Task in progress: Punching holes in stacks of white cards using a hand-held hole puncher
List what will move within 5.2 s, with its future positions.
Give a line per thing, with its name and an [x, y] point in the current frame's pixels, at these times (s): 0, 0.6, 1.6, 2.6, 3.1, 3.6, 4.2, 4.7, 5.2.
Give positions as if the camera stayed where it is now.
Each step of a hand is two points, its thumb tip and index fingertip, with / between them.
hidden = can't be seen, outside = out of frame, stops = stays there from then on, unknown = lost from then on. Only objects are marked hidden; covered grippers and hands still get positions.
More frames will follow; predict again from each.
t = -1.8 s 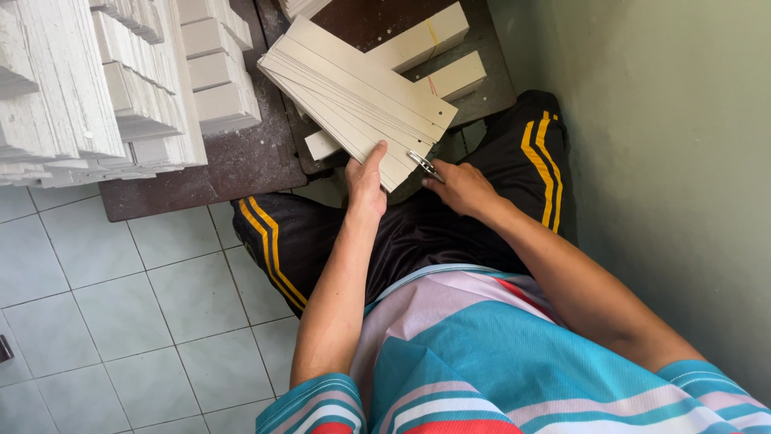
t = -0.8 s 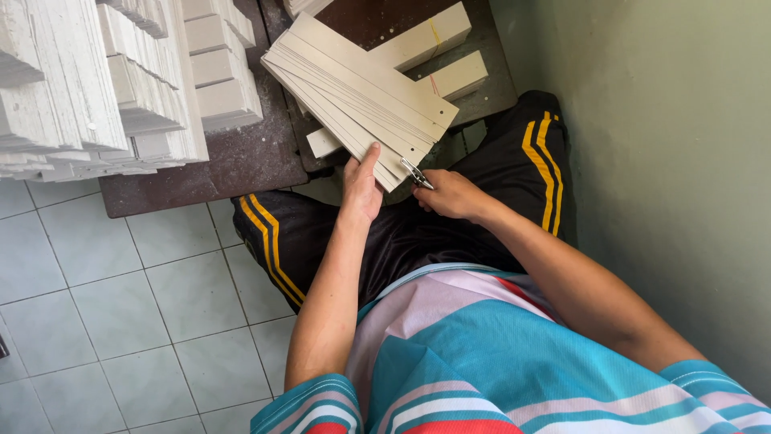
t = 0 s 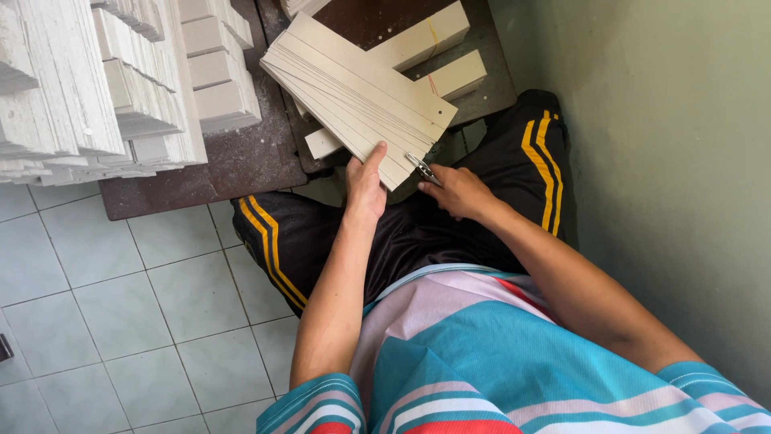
left hand: [386, 140]/[379, 139] [376, 144]/[376, 143] [381, 141]/[379, 139] [367, 140]/[372, 134] [370, 145]/[371, 145] [370, 146]/[367, 146] [376, 142]/[371, 140] stops

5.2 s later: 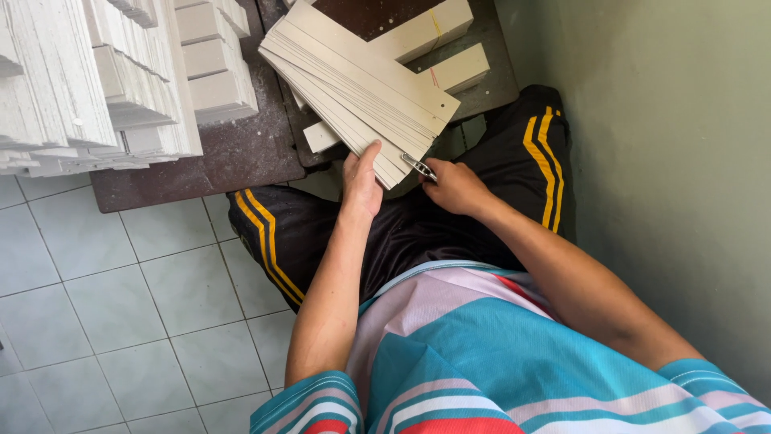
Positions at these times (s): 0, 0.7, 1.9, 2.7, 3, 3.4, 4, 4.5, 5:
right hand: [423, 186]/[426, 181] [421, 190]/[429, 196] [425, 182]/[433, 183] [432, 184]/[441, 191] [421, 191]/[426, 197] [411, 191]/[414, 192] [426, 183]/[435, 176] [433, 185]/[443, 190] [427, 188]/[431, 195]

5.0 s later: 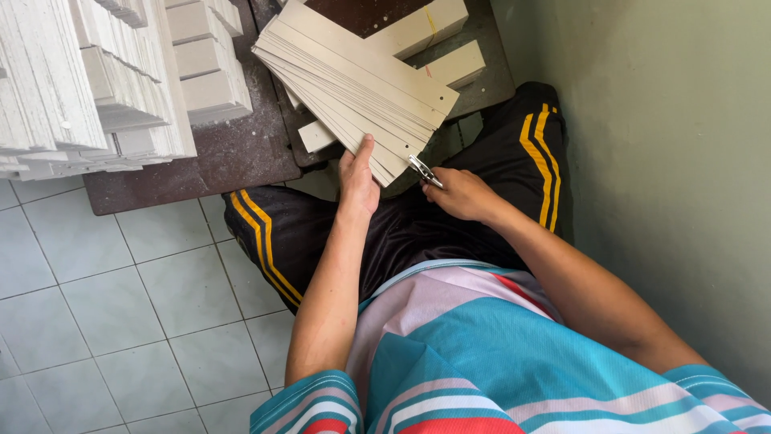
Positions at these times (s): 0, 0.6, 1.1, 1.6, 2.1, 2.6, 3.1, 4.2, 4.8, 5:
metal hand-held hole puncher: [425, 171] [414, 171] [419, 161] [422, 171] [409, 173] [411, 170] [420, 160] [422, 175] [410, 172] [410, 172]
left hand: [369, 139]/[368, 136] [371, 135]/[371, 134] [377, 131]/[371, 131] [375, 133]/[367, 132] [376, 133]/[369, 133] [374, 136]/[369, 131] [382, 129]/[372, 128] [363, 139]/[366, 139] [366, 137]/[367, 138] [368, 134]/[369, 135]
right hand: [424, 187]/[429, 194] [410, 189]/[412, 188] [421, 180]/[434, 176] [421, 186]/[434, 191] [408, 190]/[414, 196] [408, 191]/[406, 188] [422, 176]/[432, 176] [420, 190]/[426, 197] [409, 188]/[415, 194] [407, 193]/[408, 189]

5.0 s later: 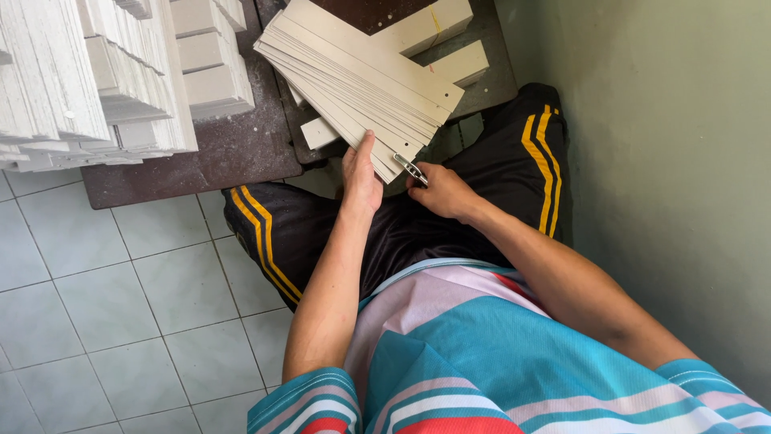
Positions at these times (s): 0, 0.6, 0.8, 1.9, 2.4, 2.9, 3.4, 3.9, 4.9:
metal hand-held hole puncher: [413, 170] [427, 162] [434, 165] [412, 170] [416, 166] [423, 164] [428, 167] [419, 174] [413, 169]
right hand: [410, 191]/[411, 188] [427, 179]/[429, 179] [429, 178]/[442, 186] [409, 187]/[413, 189] [415, 186]/[412, 182] [425, 179]/[431, 182] [427, 181]/[439, 188] [419, 188]/[425, 194] [414, 184]/[419, 179]

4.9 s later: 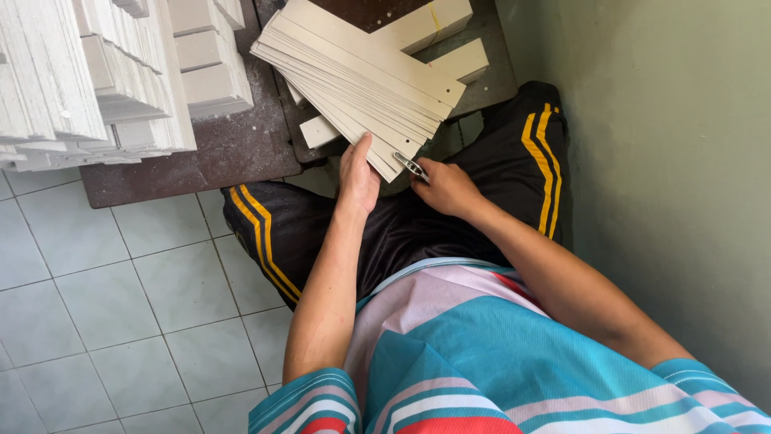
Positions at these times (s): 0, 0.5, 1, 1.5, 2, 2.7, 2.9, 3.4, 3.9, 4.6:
metal hand-held hole puncher: [413, 168] [429, 165] [426, 170] [411, 169] [413, 168] [420, 161] [424, 164] [417, 174] [406, 170] [410, 168]
right hand: [414, 183]/[420, 178] [426, 181]/[434, 182] [425, 182]/[433, 186] [409, 184]/[420, 189] [410, 188]/[410, 183] [422, 177]/[431, 179] [422, 179]/[435, 183] [414, 191]/[421, 197] [406, 188]/[413, 196] [407, 189]/[406, 184]

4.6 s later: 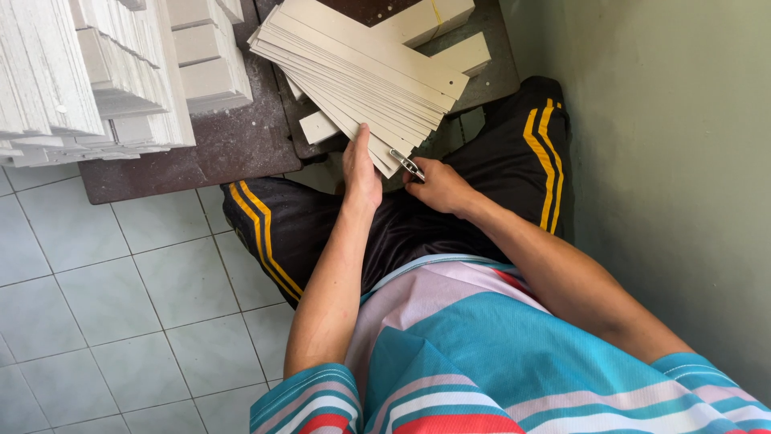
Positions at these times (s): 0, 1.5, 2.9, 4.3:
thin bunch of long white cards: [358, 76] [358, 76] [351, 73] [368, 39]
metal hand-held hole puncher: [410, 165] [405, 171] [454, 82] [460, 144]
left hand: [366, 124]/[365, 124] [370, 124]/[372, 126] [372, 125]/[357, 128] [348, 122]/[328, 103]
right hand: [406, 187]/[405, 182] [406, 186]/[415, 191] [444, 106]/[456, 101] [449, 149]/[443, 154]

